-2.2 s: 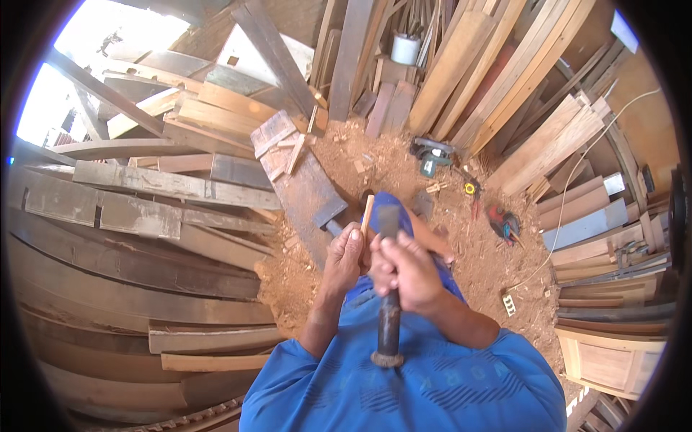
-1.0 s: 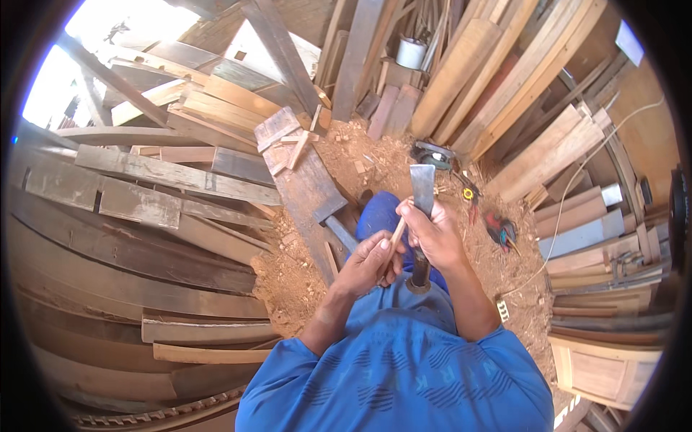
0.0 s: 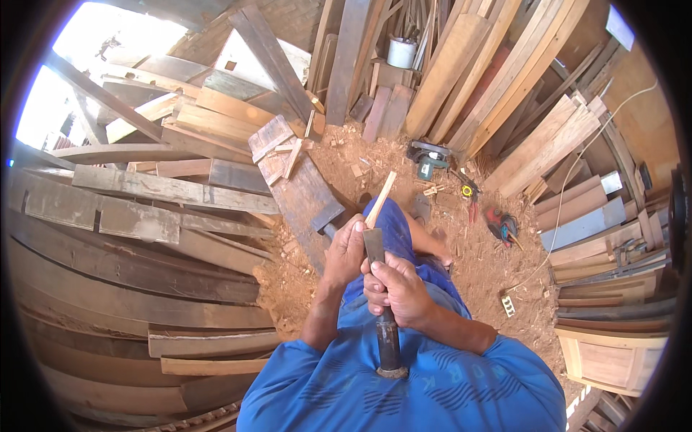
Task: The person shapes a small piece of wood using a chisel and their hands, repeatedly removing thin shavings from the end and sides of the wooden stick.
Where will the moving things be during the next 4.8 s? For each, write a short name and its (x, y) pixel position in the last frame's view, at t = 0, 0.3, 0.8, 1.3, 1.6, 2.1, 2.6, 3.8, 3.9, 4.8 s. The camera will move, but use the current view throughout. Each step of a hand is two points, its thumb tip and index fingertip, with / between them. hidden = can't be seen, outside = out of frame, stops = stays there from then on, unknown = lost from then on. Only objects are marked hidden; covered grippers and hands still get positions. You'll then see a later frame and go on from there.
wide chisel with dark handle: (384, 311) (387, 311) (413, 305) (384, 306) (418, 299) (395, 279) (388, 309) (407, 300) (415, 296) (399, 285)
small thin wooden stick: (378, 205) (377, 206) (399, 272) (384, 206) (396, 271) (377, 198) (379, 207) (390, 268) (396, 278) (376, 223)
left hand: (359, 221)/(367, 236) (360, 229)/(369, 240) (377, 274)/(382, 281) (363, 231)/(370, 234) (373, 278)/(376, 284) (355, 212)/(371, 234) (357, 227)/(381, 246) (375, 272)/(381, 292) (378, 281)/(381, 302) (366, 233)/(380, 243)
right hand: (375, 262)/(367, 268) (378, 266)/(369, 271) (421, 263)/(411, 269) (376, 258)/(367, 265) (426, 252)/(414, 260) (395, 230)/(387, 234) (382, 261)/(373, 269) (415, 253)/(405, 260) (425, 252)/(414, 258) (406, 230)/(395, 232)

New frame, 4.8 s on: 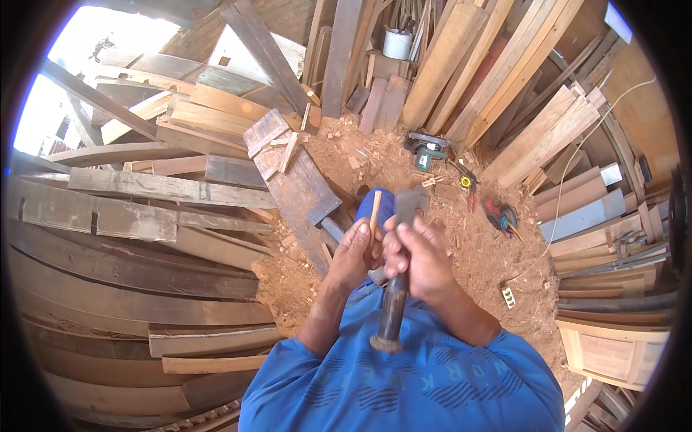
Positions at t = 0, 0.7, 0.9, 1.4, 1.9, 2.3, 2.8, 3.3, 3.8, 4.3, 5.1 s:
wide chisel with dark handle: (398, 280) (398, 286) (385, 301) (436, 271) (425, 245) (386, 298) (416, 295) (423, 243) (410, 251) (388, 300) (400, 291)
small thin wooden stick: (374, 216) (359, 222) (375, 209) (369, 265) (395, 239) (379, 206) (394, 276) (395, 241) (378, 210) (388, 214) (366, 210)
left hand: (364, 226)/(379, 236) (349, 235)/(365, 248) (359, 226)/(371, 230) (364, 273)/(370, 282) (382, 249)/(392, 262) (359, 220)/(377, 223) (382, 274)/(384, 283) (380, 249)/(395, 258) (364, 226)/(382, 241) (362, 235)/(374, 250) (352, 232)/(365, 245)
right hand: (405, 223)/(393, 225) (400, 234)/(389, 242) (374, 252)/(366, 260) (436, 227)/(427, 236) (408, 223)/(403, 221) (380, 246)/(369, 250) (425, 252)/(409, 258) (403, 215)/(403, 217) (419, 203)/(407, 198) (386, 249)/(376, 255) (402, 239)/(392, 245)

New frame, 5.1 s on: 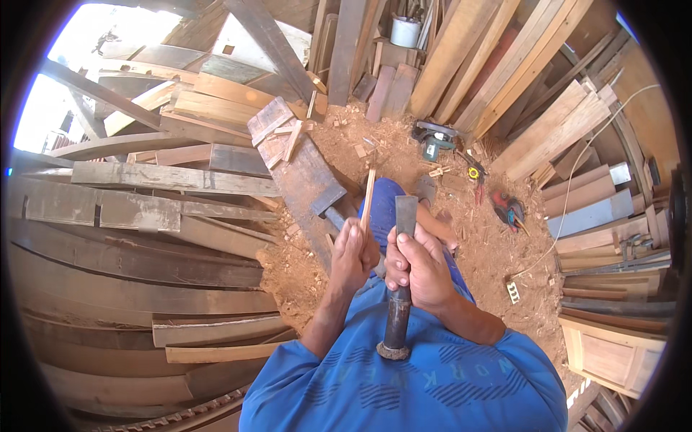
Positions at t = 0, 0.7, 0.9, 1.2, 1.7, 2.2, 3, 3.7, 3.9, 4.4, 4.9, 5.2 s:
wide chisel with dark handle: (400, 287) (396, 298) (404, 299) (450, 281) (386, 287) (386, 307) (388, 303) (432, 275) (401, 285) (441, 287) (431, 237) (412, 253)
small thin wooden stick: (368, 202) (387, 220) (390, 237) (394, 278) (366, 176) (375, 191) (385, 193) (379, 259) (373, 219) (394, 278) (393, 234) (382, 213)
left hand: (353, 225)/(366, 238) (370, 233)/(380, 242) (372, 254)/(380, 268) (371, 286)/(373, 300) (352, 196)/(374, 208) (354, 218)/(375, 222) (365, 216)/(380, 217) (364, 276)/(371, 292) (352, 237)/(367, 256) (373, 293)/(375, 299) (377, 249)/(386, 259) (372, 226)/(385, 241)
right hand: (403, 234)/(393, 240) (397, 246)/(387, 255) (408, 242)/(398, 250) (476, 238)/(466, 241) (379, 233)/(371, 238) (375, 255)/(367, 265) (384, 250)/(375, 258) (444, 221)/(433, 230) (399, 229)/(389, 238) (459, 248)/(444, 253) (410, 213)/(409, 211) (425, 202)/(409, 200)

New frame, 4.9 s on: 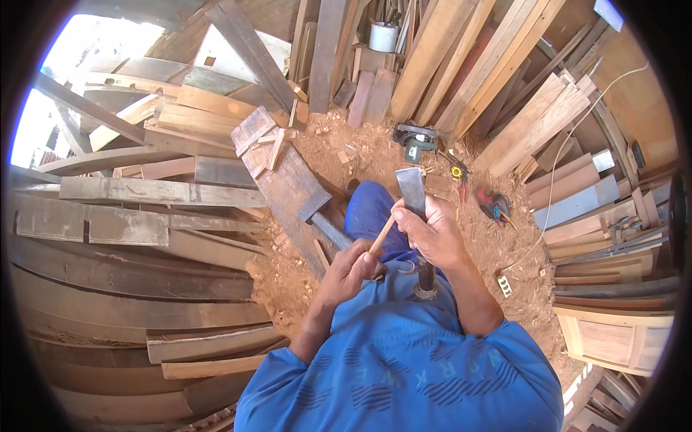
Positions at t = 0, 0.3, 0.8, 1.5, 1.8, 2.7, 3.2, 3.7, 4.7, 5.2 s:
wide chisel with dark handle: (421, 234) (402, 251) (388, 297) (419, 236) (402, 250) (410, 282) (386, 297) (406, 244) (420, 222) (383, 274)
small thin wooden stick: (383, 233) (371, 214) (363, 228) (383, 233) (368, 216) (342, 241) (366, 226) (370, 222) (380, 236) (361, 186)
left hand: (368, 250)/(377, 259) (361, 227)/(375, 241) (353, 244)/(365, 258) (374, 247)/(381, 250) (360, 230)/(373, 240) (333, 255)/(349, 270) (355, 236)/(362, 254) (361, 236)/(371, 248) (337, 231)/(347, 222) (345, 208)/(360, 221)
right hand: (399, 212)/(398, 210) (413, 200)/(397, 199) (382, 244)/(370, 256) (397, 213)/(398, 212) (412, 202)/(396, 199) (419, 224)/(406, 232) (380, 245)/(369, 255) (391, 210)/(388, 210) (402, 202)/(400, 205) (378, 220)/(368, 221)

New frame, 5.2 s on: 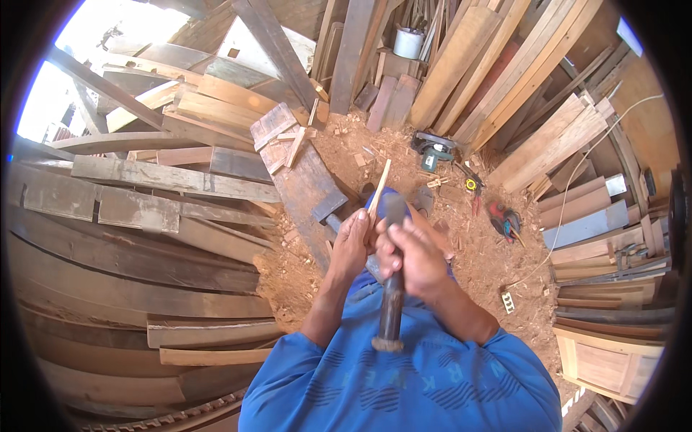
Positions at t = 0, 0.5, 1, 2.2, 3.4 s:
wide chisel with dark handle: (394, 281) (388, 304) (424, 276) (396, 296) (437, 243)
small thin wooden stick: (378, 192) (388, 202) (367, 233) (378, 226) (397, 245)
left hand: (361, 212)/(375, 226) (366, 231)/(373, 230) (350, 254)/(368, 265) (362, 243)/(370, 254) (394, 259)/(391, 256)
right hand: (394, 227)/(384, 227) (387, 252)/(376, 260) (440, 220)/(429, 224) (397, 237)/(388, 247) (417, 219)/(422, 218)

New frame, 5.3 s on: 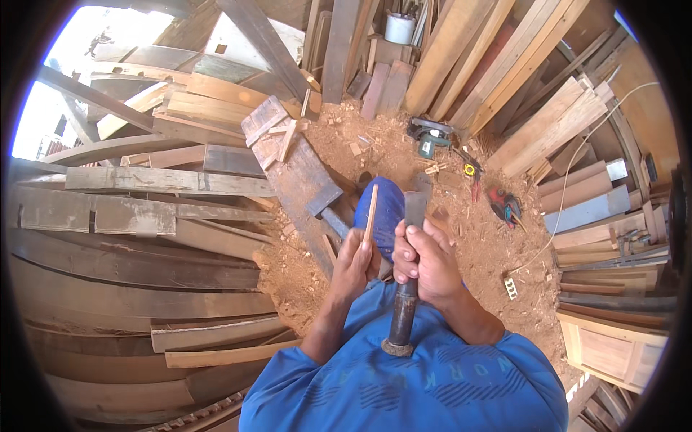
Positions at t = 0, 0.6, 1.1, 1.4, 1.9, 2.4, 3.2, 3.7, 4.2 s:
wide chisel with dark handle: (408, 282) (405, 295) (385, 295) (390, 300) (432, 283) (431, 242) (421, 293) (439, 233) (391, 291)
small thin wooden stick: (370, 217) (388, 245) (378, 190) (383, 205) (389, 268) (400, 235) (387, 257) (403, 232) (380, 184)
left hand: (364, 241)/(373, 248) (376, 251)/(382, 259) (359, 213)/(379, 213) (366, 230)/(378, 234) (379, 281)/(382, 289) (385, 246)/(396, 260) (376, 272)/(384, 278) (385, 245)/(395, 250) (359, 204)/(378, 217)
right hand: (412, 226)/(401, 234) (409, 247)/(397, 255) (378, 239)/(367, 249) (385, 245)/(375, 256) (448, 236)/(433, 244) (417, 212)/(412, 210) (430, 248)/(415, 253) (424, 206)/(423, 208) (388, 233)/(375, 239)

